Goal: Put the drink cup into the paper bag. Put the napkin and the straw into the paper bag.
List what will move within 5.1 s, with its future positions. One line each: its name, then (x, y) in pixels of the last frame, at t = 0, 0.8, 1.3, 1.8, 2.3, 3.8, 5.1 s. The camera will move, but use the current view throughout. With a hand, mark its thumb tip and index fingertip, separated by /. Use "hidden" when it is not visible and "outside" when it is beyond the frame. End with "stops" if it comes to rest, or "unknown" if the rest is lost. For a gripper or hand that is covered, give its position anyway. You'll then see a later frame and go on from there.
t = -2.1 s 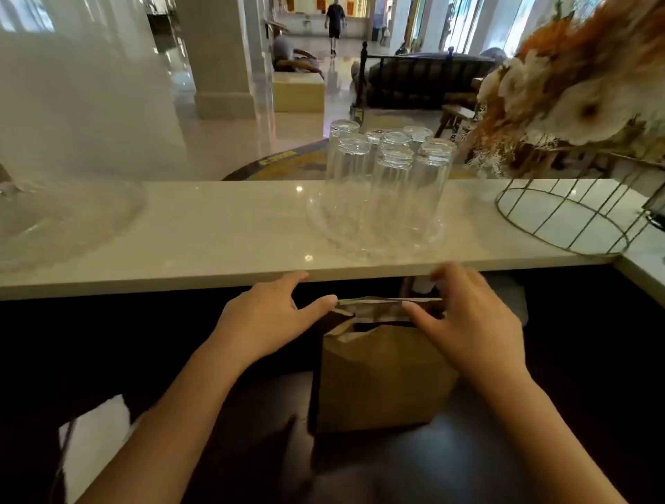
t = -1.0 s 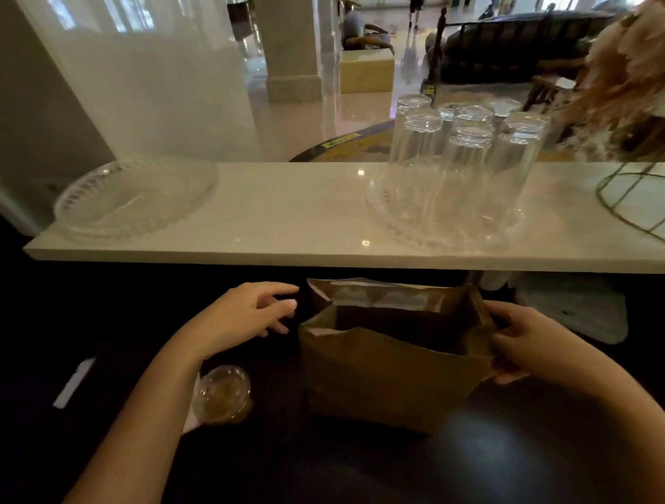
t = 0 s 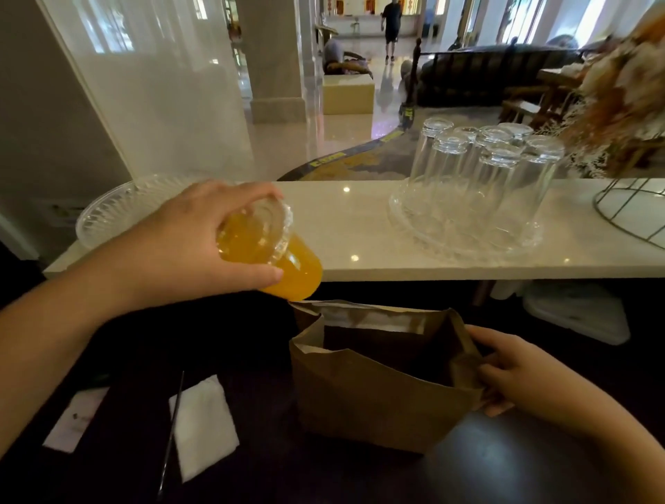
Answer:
brown paper bag: (381, 376) (378, 402) (372, 379) (354, 385) (300, 384) (287, 392) (270, 397)
lidded plastic cup of orange drink: (270, 249) (396, 377) hidden hidden hidden hidden hidden
white napkin: (204, 426) (204, 426) (204, 426) (204, 426) (204, 426) (301, 388) hidden
thin dark straw: (171, 431) (171, 431) (171, 430) (171, 428) (171, 426) (302, 398) hidden
left hand: (283, 283)/(299, 193) (376, 405)/(402, 361) (390, 406)/(393, 398) (357, 375)/(388, 365) (191, 401)/(163, 409) (281, 380)/(291, 371) (229, 380)/(221, 367)
right hand: (467, 366)/(445, 334) (452, 357)/(430, 304) (445, 362)/(427, 299) (429, 362)/(418, 305) (383, 363)/(360, 313) (361, 368)/(341, 303) (328, 396)/(324, 384)

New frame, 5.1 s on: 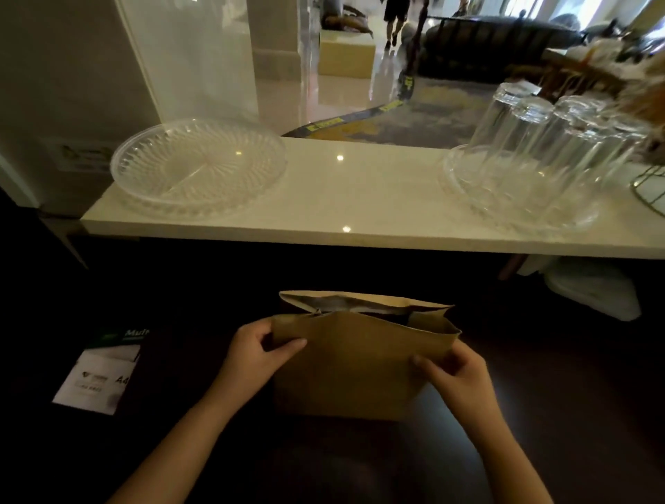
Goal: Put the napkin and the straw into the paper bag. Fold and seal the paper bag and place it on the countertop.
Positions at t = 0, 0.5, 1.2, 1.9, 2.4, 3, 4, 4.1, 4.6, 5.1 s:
brown paper bag: (355, 358) (354, 355) (354, 351) (355, 356) (357, 362) (364, 357) (375, 286) (384, 248) (409, 105) (396, 108)
left hand: (305, 341)/(305, 328) (323, 365)/(306, 320) (302, 283)/(328, 270) (306, 303)/(313, 309) (396, 307)/(395, 306) (305, 307)/(298, 308) (296, 297)/(292, 244) (299, 264)/(299, 206) (330, 105)/(324, 53) (343, 109)/(331, 73)
right hand: (412, 359)/(414, 347) (390, 375)/(397, 329) (416, 300)/(396, 290) (408, 298)/(412, 292) (407, 310)/(403, 312) (437, 307)/(418, 307) (453, 293)/(451, 266) (471, 260)/(474, 228) (500, 108)/(496, 71) (463, 108)/(460, 80)

